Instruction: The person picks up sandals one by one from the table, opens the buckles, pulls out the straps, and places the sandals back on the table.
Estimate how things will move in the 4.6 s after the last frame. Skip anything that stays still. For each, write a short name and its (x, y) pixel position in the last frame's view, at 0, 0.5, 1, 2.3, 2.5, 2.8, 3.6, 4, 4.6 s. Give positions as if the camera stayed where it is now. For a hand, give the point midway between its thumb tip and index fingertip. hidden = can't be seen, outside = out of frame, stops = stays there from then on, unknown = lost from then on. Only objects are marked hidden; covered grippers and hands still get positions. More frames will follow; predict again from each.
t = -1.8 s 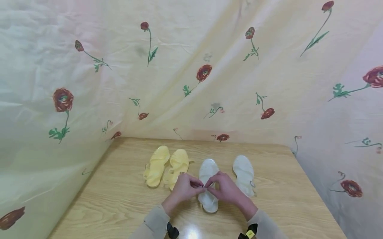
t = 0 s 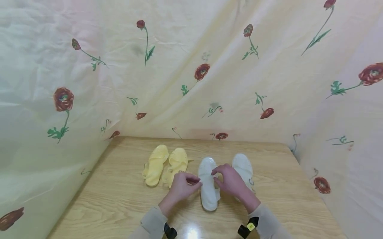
white sandal: (208, 184) (206, 187) (207, 187) (209, 184) (207, 179) (202, 171) (200, 167) stops
white sandal: (243, 175) (243, 175) (243, 175) (243, 175) (243, 175) (242, 181) (241, 181) (241, 180) (238, 181)
left hand: (207, 183) (204, 184) (207, 185) (219, 185) (218, 183) (213, 173) (211, 166) (211, 171) (212, 171)
right hand: (219, 178) (219, 177) (220, 188) (235, 216) (239, 211) (253, 196) (247, 174) (244, 181) (242, 182)

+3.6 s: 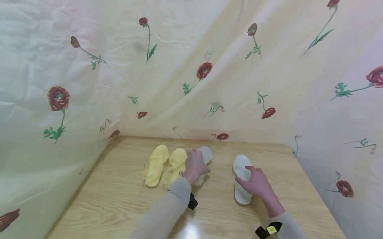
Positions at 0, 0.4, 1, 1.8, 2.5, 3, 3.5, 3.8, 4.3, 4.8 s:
white sandal: (242, 179) (242, 178) (239, 180) (228, 189) stops
left hand: (212, 165) (213, 169) (213, 170) (225, 179) (246, 192) (243, 193) stops
right hand: (248, 173) (245, 179) (243, 180) (231, 185) (245, 200) (247, 200) (247, 200) (246, 197) (250, 199) (245, 197)

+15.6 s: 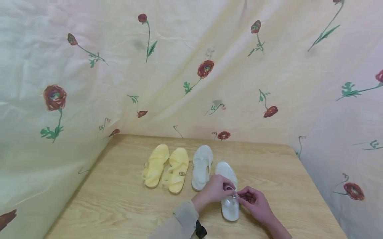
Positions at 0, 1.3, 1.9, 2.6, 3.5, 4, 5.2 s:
right hand: (243, 197) (255, 192) (264, 195) (263, 199) (243, 195) stops

